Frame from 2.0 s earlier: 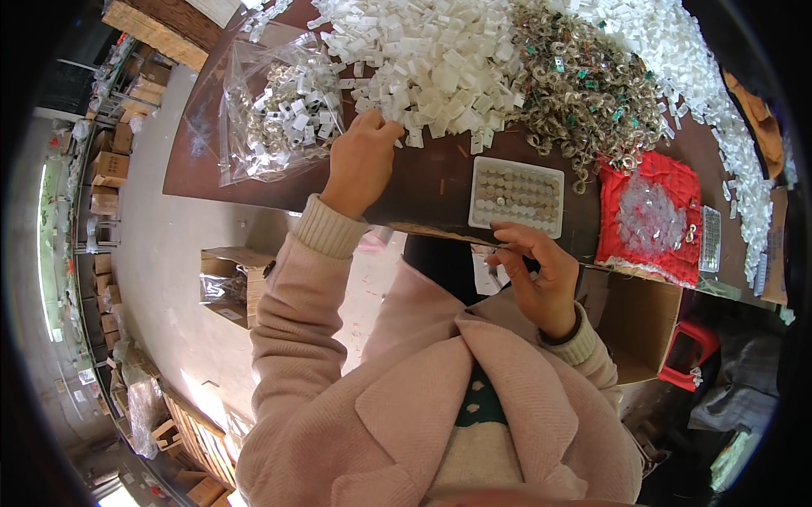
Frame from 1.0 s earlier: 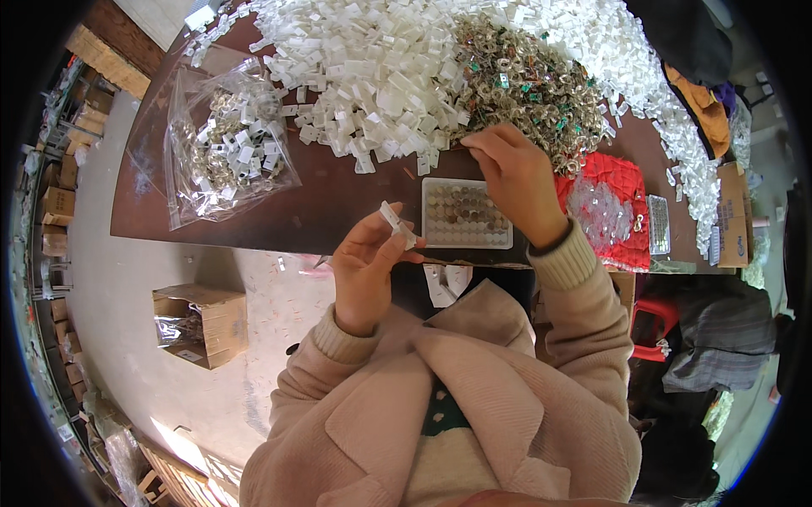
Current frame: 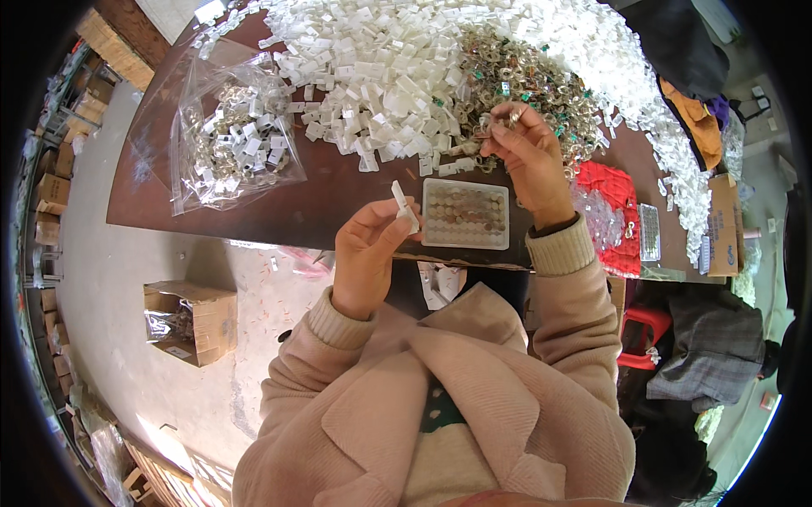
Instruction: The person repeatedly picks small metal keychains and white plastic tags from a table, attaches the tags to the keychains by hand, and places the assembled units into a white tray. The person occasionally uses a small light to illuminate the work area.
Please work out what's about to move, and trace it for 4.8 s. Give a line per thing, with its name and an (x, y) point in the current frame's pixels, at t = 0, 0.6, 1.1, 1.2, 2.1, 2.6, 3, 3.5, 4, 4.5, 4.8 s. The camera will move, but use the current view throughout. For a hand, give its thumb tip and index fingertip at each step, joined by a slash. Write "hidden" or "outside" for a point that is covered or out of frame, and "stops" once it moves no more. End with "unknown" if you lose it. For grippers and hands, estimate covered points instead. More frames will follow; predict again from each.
white plastic hinged case: (405, 207) (359, 199) (351, 203) (351, 202) (360, 210) (346, 201) (383, 232) (377, 226) (374, 226) (371, 230) (369, 221)
coiled LED wire with circuit board: (505, 123) (405, 183) (411, 197) (416, 199) (423, 207) (422, 203) (430, 214) (421, 225) (425, 241) (402, 249) (407, 252)
coiled LED wire with circuit board: hidden (381, 187) (379, 184) (380, 185) (381, 188) (361, 175) (350, 191) stops
left hand: (400, 221)/(408, 200) (359, 215)/(363, 190) (347, 216)/(362, 197) (347, 215)/(362, 196) (360, 226)/(367, 204) (352, 217)/(352, 196) (382, 248)/(380, 218) (378, 250)/(380, 218) (378, 248)/(375, 220) (386, 253)/(367, 230) (375, 247)/(356, 233)
right hand: (495, 126)/(493, 108) (394, 193)/(392, 175) (391, 200)/(382, 186) (392, 200)/(385, 187) (397, 202)/(393, 191) (399, 204)/(395, 193) (410, 216)/(407, 204) (415, 236)/(411, 217) (423, 241)/(418, 226) (406, 258)/(402, 241) (408, 260)/(408, 240)

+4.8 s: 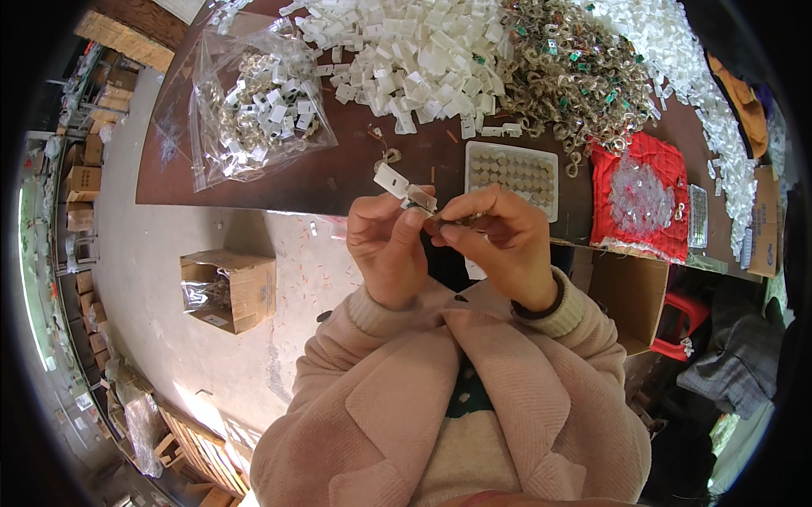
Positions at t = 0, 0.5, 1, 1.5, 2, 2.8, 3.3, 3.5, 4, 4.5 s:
white plastic hinged case: (405, 189) (415, 195) (416, 191) (456, 217) (469, 219) (500, 215) (490, 212) (488, 209) (494, 215) (481, 213)
coiled LED wire with circuit board: (447, 223) (460, 221) (441, 227) (472, 254) (481, 259) (500, 249) (494, 248) (494, 247) (496, 251) hidden
silver button battery: hidden hidden hidden hidden hidden (558, 204) (558, 204) (551, 203) (501, 221) hidden
left hand: (411, 217)/(390, 202) (428, 222)/(399, 211) (415, 219)/(399, 206) (446, 233)/(441, 220) (452, 233)/(454, 217) (479, 231)/(483, 217) (474, 224)/(474, 213) (470, 221)/(472, 214) (475, 228)/(478, 218) (459, 226)/(464, 216)
right hand: (447, 232)/(448, 210) (450, 223)/(461, 206) (446, 228)/(456, 203) (526, 232)/(525, 213) (541, 203)/(539, 191) (515, 228)/(512, 217) (528, 227)/(527, 205) (556, 207)/(556, 192) (511, 228)/(512, 217) (491, 246)/(493, 226)

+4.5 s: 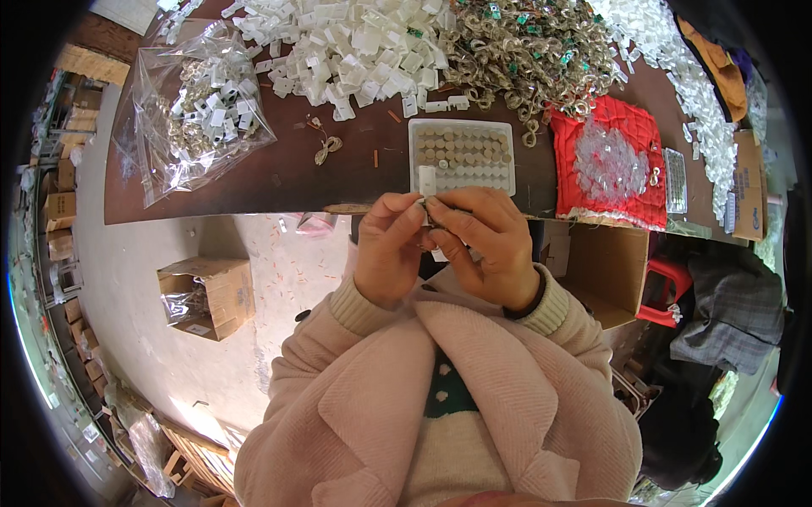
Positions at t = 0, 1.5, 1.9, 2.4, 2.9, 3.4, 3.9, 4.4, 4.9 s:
white plastic hinged case: (426, 194) (447, 221) (453, 222) (453, 223) (459, 227) (446, 222) (432, 220) (425, 225) (312, 214)
coiled LED wire with circuit board: hidden (451, 249) (454, 249) (452, 249) (464, 254) (442, 250) (435, 253) (384, 245) (342, 238)
left hand: (406, 210)/(410, 199) (429, 213)/(440, 210) (439, 215)/(443, 207) (437, 216)/(443, 210) (441, 223)/(450, 208) (426, 220)/(434, 204) (411, 223)/(413, 205) (409, 226)/(407, 213) (299, 199)/(317, 187)
right hand: (440, 228)/(438, 207) (540, 214)/(541, 196) (576, 184)/(580, 175) (580, 180)/(581, 171) (605, 175)/(605, 167) (485, 208)/(484, 196) (446, 215)/(447, 206) (446, 214)/(442, 209) (337, 145)/(332, 133)

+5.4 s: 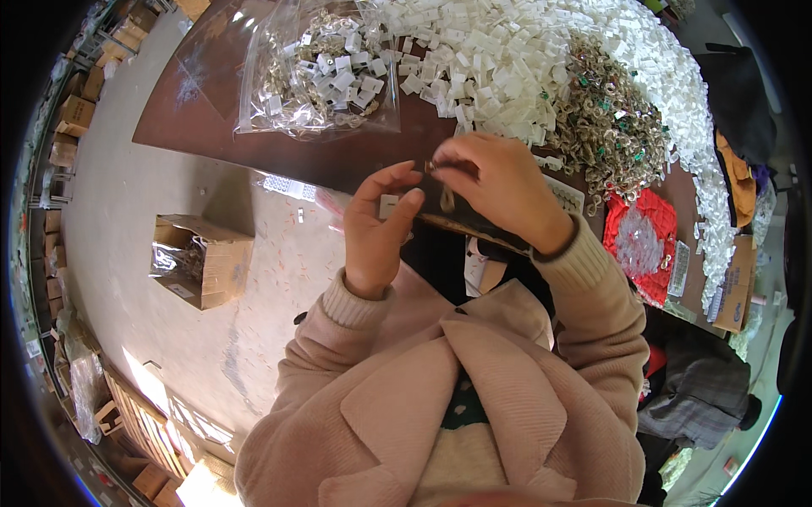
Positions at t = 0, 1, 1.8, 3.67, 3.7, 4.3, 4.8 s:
coiled LED wire with circuit board: (445, 193) (511, 235) (555, 244) (516, 257) (516, 257) (496, 260) (485, 271)
white plastic hinged case: hidden hidden (515, 212) (520, 221) (522, 222) (490, 209) (493, 217)
left hand: (415, 195)/(411, 177) (470, 183)/(469, 174) (508, 201)/(506, 192) (515, 245)/(505, 225) (516, 246)/(507, 226) (484, 226)/(481, 213) (481, 229)/(479, 215)
right hand: (445, 172)/(447, 161) (526, 248)/(530, 233) (565, 225)/(563, 212) (539, 256)/(551, 240) (540, 256)/(552, 241) (546, 250)/(550, 232) (538, 220)/(535, 204)

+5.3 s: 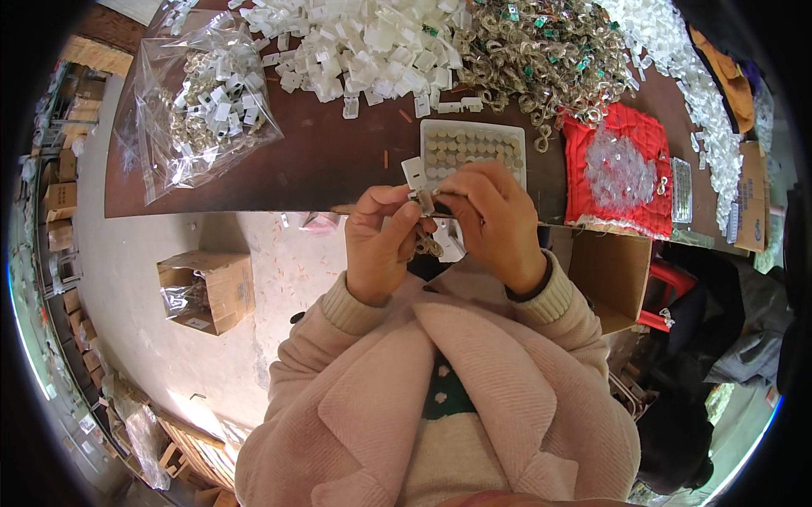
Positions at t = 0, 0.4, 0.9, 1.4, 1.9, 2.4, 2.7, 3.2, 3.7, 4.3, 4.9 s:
coiled LED wire with circuit board: (428, 245) (430, 255) (417, 243) (421, 249) (427, 256) (437, 269) (426, 265) (434, 266) (447, 261) (449, 270) (451, 269)
white plastic hinged case: (419, 186) (428, 194) (405, 182) (411, 185) (419, 190) (429, 214) (424, 213) (429, 209) (446, 211) (462, 224) (462, 224)
left hand: (406, 208)/(403, 192) (413, 216)/(412, 197) (394, 198)/(391, 184) (399, 204)/(398, 192) (401, 209)/(406, 196) (408, 214)/(418, 203) (400, 208)/(423, 196) (402, 213)/(425, 194) (431, 215)/(440, 217) (449, 215)/(459, 208) (448, 219)/(458, 208)
right hand: (454, 197)/(445, 182) (449, 215)/(440, 198) (450, 171)/(436, 150) (429, 195)/(429, 188) (435, 226)/(434, 200) (442, 233)/(441, 212) (442, 230)/(436, 219) (447, 223)/(441, 210) (463, 232)/(466, 215) (560, 214)/(564, 199) (594, 179)/(595, 173)

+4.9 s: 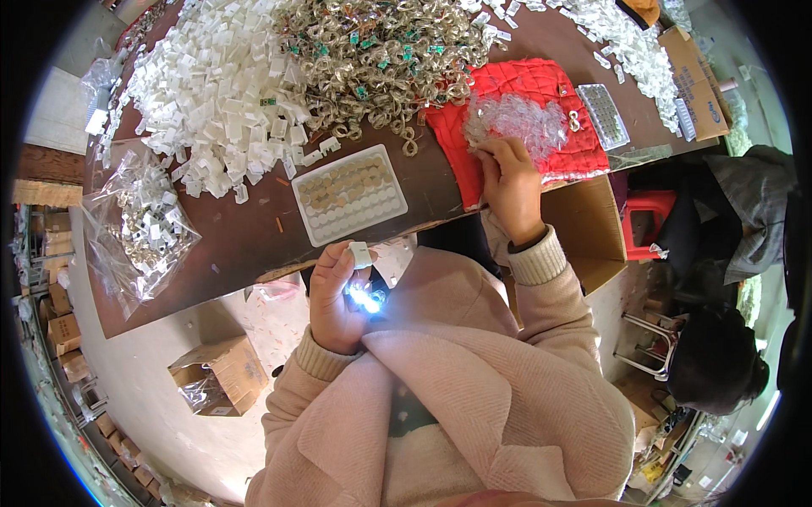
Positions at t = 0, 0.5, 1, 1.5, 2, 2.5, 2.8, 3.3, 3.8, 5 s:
coiled LED wire with circuit board: (364, 298) (386, 292) (354, 306) (343, 314) (328, 302) (306, 296) (314, 280) (299, 296) (308, 296) (316, 297)
white plastic hinged case: (359, 255) (378, 247) (345, 263) (343, 265) (325, 262) (295, 257) (280, 254) (266, 269) (278, 267) (279, 280)
white plastic hinged case: (330, 146) (330, 146) (330, 146) (330, 146) (330, 146) (339, 142) (282, 232) (271, 247) (285, 246) (291, 249)
left hand: (343, 256)/(351, 242) (359, 253)/(360, 243) (327, 273)/(331, 254) (337, 272)/(333, 257) (321, 270)/(313, 256) (285, 251)/(285, 240) (291, 243)/(285, 223) (274, 257)/(274, 240) (289, 259)/(288, 238) (304, 271)/(282, 259)
right hand: (486, 153)/(484, 146) (421, 227)/(416, 221) (373, 255)/(343, 242) (368, 266)/(347, 251) (342, 261)/(331, 253) (350, 132)/(347, 128) (299, 218)/(299, 212) (340, 91)/(339, 81) (373, 114)/(360, 105) (317, 255)/(305, 244)

